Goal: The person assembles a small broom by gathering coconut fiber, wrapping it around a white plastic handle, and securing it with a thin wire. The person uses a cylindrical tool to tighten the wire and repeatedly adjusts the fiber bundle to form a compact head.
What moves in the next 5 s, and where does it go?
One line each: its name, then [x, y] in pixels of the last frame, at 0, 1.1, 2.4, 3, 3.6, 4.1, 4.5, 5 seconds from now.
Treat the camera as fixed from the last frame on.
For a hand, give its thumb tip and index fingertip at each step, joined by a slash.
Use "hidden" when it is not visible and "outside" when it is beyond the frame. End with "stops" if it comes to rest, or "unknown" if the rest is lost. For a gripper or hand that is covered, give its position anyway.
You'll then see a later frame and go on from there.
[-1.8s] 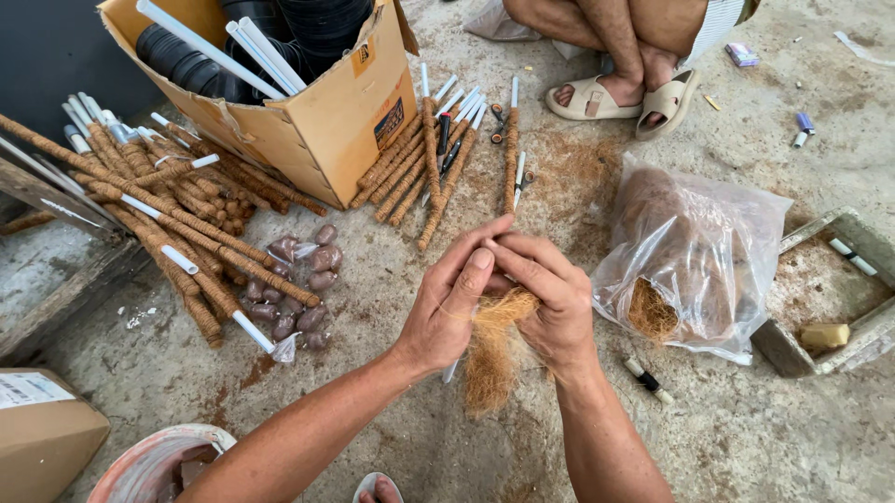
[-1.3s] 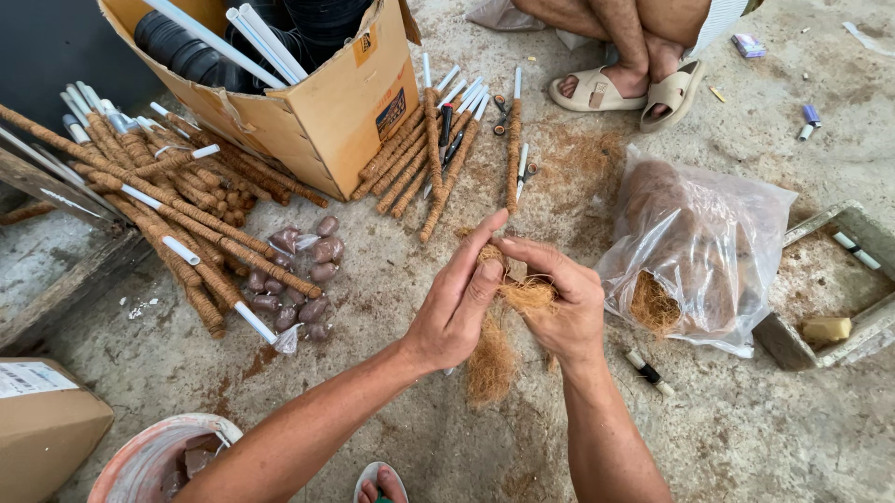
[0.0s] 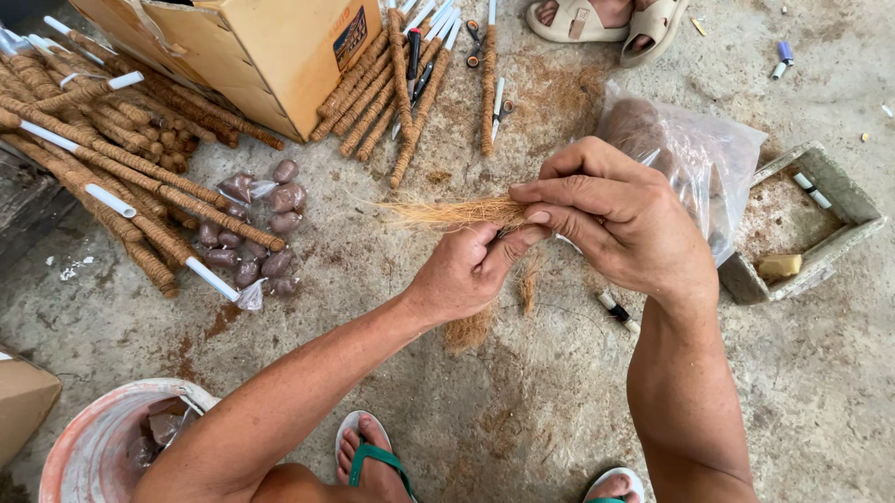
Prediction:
coconut fiber bundle: [468, 214] [405, 169] [496, 216] [484, 210] [481, 212] [475, 225] [483, 234] [520, 227]
left hand: [528, 240]/[515, 258] [520, 216]/[518, 164] [482, 224]/[477, 211] [476, 229]/[475, 207] [469, 236]/[469, 207] [476, 254]/[467, 222] [484, 257]/[478, 227] [484, 253]/[474, 215]
right hand: [533, 217]/[521, 193] [530, 200]/[529, 173] [502, 238]/[513, 224] [477, 240]/[487, 228] [472, 246]/[481, 238] [491, 265]/[488, 254] [515, 227]/[476, 189] [474, 220]/[490, 240]

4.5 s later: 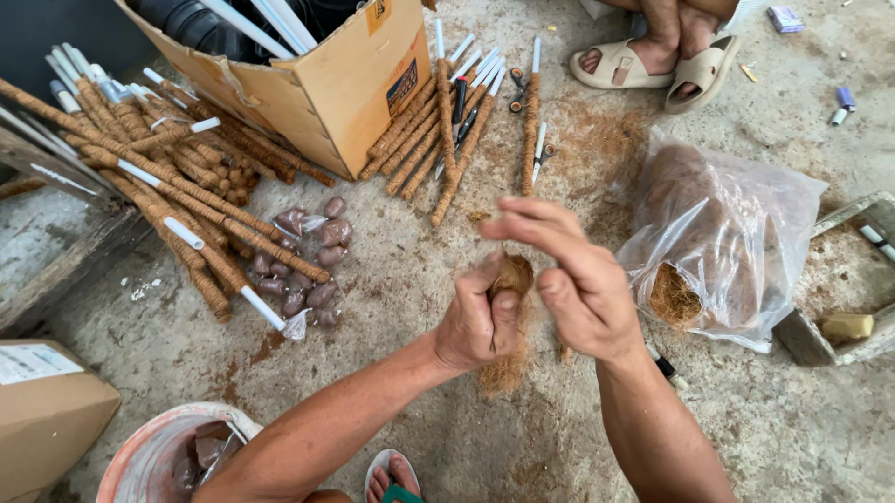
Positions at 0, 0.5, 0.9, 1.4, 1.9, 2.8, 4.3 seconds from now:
coconut fiber bundle: [513, 275] [549, 272] [540, 265] [520, 289] [526, 289] hidden [453, 234]
left hand: [513, 298]/[508, 269] [513, 294]/[505, 256] [536, 280]/[536, 227] [567, 294]/[548, 286] [568, 292]/[548, 284] [552, 296]/[537, 304] [495, 220]/[468, 256]
right hand: [544, 277]/[508, 237] [505, 264]/[520, 283] [519, 263]/[511, 273] [482, 290]/[485, 277] [477, 306]/[492, 287] [518, 298]/[515, 265] [440, 300]/[459, 257]

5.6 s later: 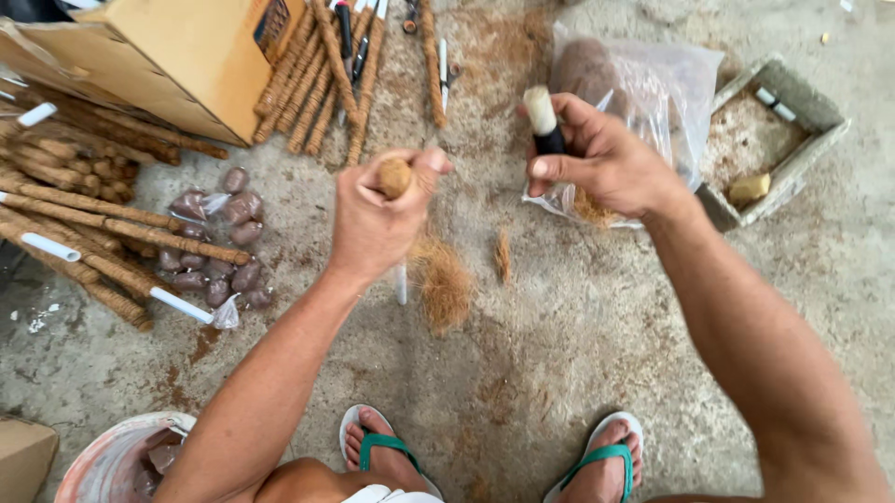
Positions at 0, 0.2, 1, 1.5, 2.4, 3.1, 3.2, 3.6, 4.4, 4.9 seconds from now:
white plastic pipe handle: [401, 277] [403, 286] [408, 285] [420, 272] [404, 273] [408, 284] [409, 282] [404, 294] [408, 283] [410, 277]
coconut fiber bundle: [394, 177] [431, 181] [454, 184] [430, 171] [425, 160] [477, 176] [473, 173] [480, 175] [540, 246] [461, 164]
tube spool of thin black wire: [548, 137] [554, 106] [578, 94] [643, 87] [762, 65] [699, 116] [641, 163] [625, 231] [580, 162] [585, 195]
left hand: [434, 162]/[444, 179] [467, 171]/[472, 183] [498, 190]/[503, 182] [476, 163]/[474, 160] [470, 154]/[471, 156] [519, 200]/[495, 208] [515, 189]/[500, 202] [514, 180]/[505, 196] [564, 249]/[531, 273] [487, 169]/[470, 191]
right hand: [535, 166]/[526, 129] [542, 133]/[518, 115] [588, 67]/[544, 90] [667, 49]/[615, 71] [687, 72]/[708, 93] [636, 135]/[642, 96] [602, 183]/[601, 140] [588, 242]/[605, 242] [550, 193]/[565, 188] [542, 202]/[576, 221]

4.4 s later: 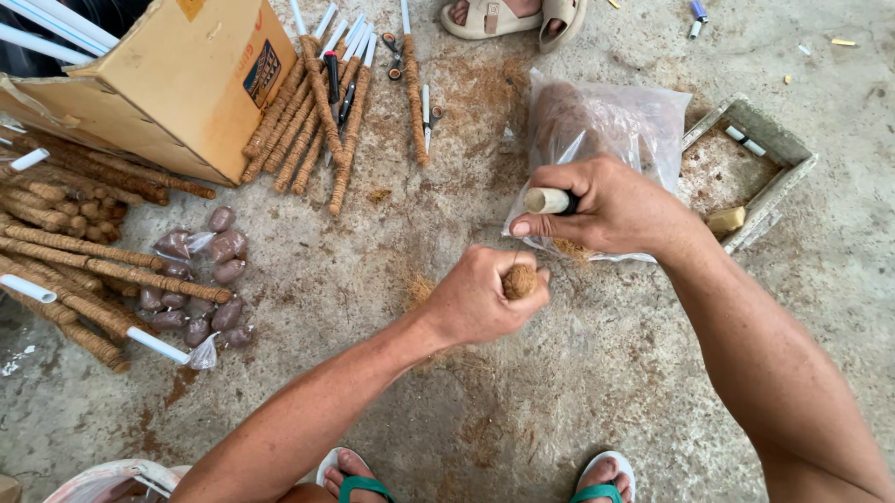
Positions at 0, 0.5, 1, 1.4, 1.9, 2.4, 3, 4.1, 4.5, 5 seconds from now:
white plastic pipe handle: [392, 318] [394, 311] [390, 317] [415, 328] hidden hidden hidden [375, 293] [403, 302] [390, 327]
coconut fiber bundle: [519, 281] [442, 204] [448, 185] [484, 223] [528, 271] [478, 211] [483, 215] [537, 305] [535, 294] [513, 294]
tube spool of thin black wire: [555, 201] [560, 232] [515, 344] [499, 370] [589, 197] [565, 250] [559, 313] [578, 256] [586, 247] [509, 226]
left hand: [542, 284]/[511, 308] [467, 208]/[451, 229] [469, 185]/[459, 211] [567, 295]/[560, 289] [541, 280]/[518, 297] [500, 214]/[491, 234] [503, 218]/[496, 238] [510, 289]/[509, 296] [534, 294]/[519, 301] [540, 302]/[532, 293]
right hand: [526, 231]/[541, 226] [518, 240]/[552, 258] [487, 316]/[526, 314] [489, 301]/[513, 309] [547, 216]/[578, 231] [524, 237]/[561, 261] [530, 283]/[569, 298] [548, 287]/[566, 279] [541, 277]/[551, 273] [468, 249]/[496, 251]

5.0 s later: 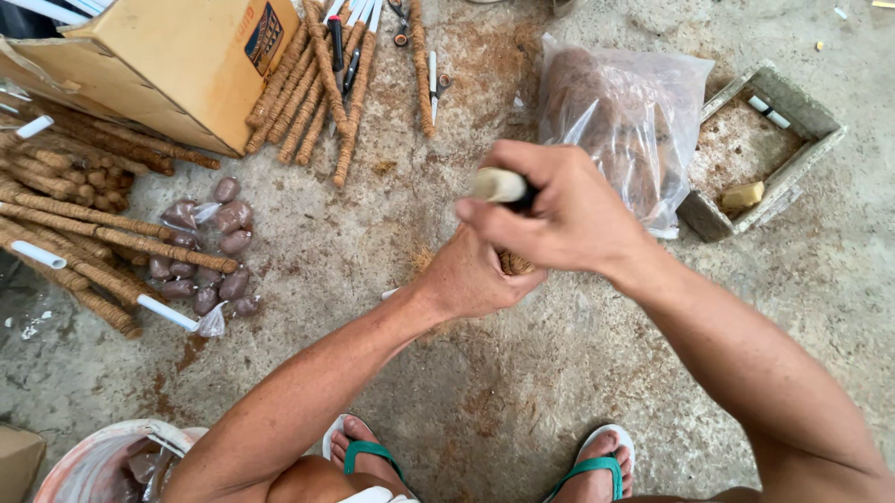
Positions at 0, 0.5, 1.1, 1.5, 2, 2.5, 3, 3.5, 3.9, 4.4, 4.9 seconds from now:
coconut fiber bundle: [513, 261] [498, 251] [482, 239] [472, 232] [477, 208] [493, 227] [466, 236] [441, 207] [449, 190] [449, 192] [442, 191]
tube spool of thin black wire: [509, 189] [419, 259] [387, 200] [612, 74] [728, 142] [472, 136] [396, 167] [688, 77] [580, 141] [497, 189] [481, 190]
left hand: [541, 269]/[533, 260] [537, 280]/[527, 253] [527, 246]/[523, 214] [495, 243]/[485, 255] [498, 218]/[488, 228] [518, 231]/[509, 233] [497, 226]/[492, 219] [471, 214]/[467, 231] [460, 199]/[461, 194] [474, 212]/[477, 202] [466, 219]/[466, 208]
right hand: [468, 213]/[496, 215] [390, 250]/[449, 231] [355, 194]/[409, 198] [521, 106]/[566, 133] [633, 171]/[686, 170] [412, 129]/[450, 151] [351, 145]/[381, 157] [610, 125]/[600, 119] [679, 152]/[678, 130] [442, 217]/[441, 179] [431, 225]/[427, 181]

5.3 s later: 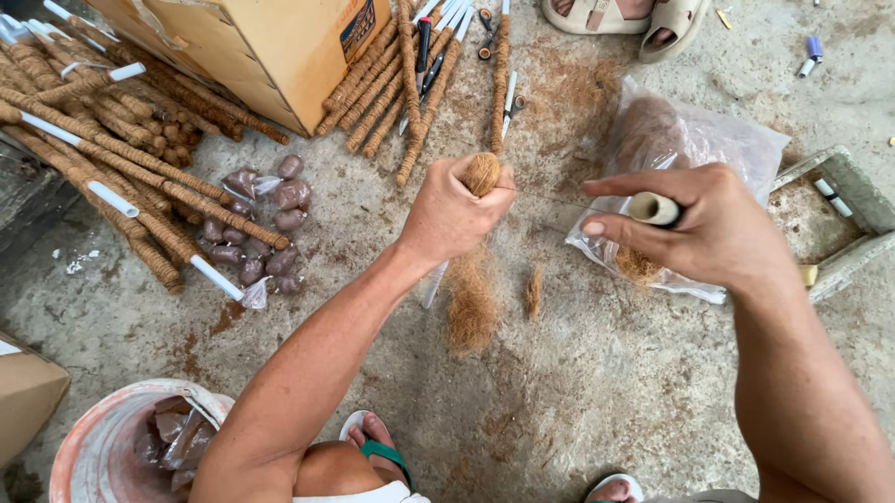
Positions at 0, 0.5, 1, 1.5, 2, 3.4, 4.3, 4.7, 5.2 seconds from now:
white plastic pipe handle: [438, 277] [455, 279] [472, 281] [451, 287] hidden hidden hidden hidden hidden
coconut fiber bundle: [481, 175] [557, 205] [610, 315] [595, 260] [599, 256] [600, 265] [619, 282] [593, 278] [591, 271]
tube spool of thin black wire: [654, 210] [671, 297] [673, 275] [672, 249] [676, 344] [629, 284] [652, 292] [655, 278] [658, 260]
left hand: [515, 192]/[509, 192] [568, 217]/[559, 228] [586, 300]/[594, 297] [601, 276]/[589, 280] [621, 270]/[609, 274] [603, 294]/[610, 261] [599, 307]/[605, 275] [600, 298]/[603, 267] [590, 303]/[602, 264]
right hand: [596, 228]/[592, 202] [629, 281]/[651, 287] [630, 286]/[655, 287] [621, 256]/[653, 287] [640, 313]/[674, 331] [583, 291]/[595, 261] [600, 301]/[609, 279] [593, 273]/[597, 263] [608, 293]/[588, 255]

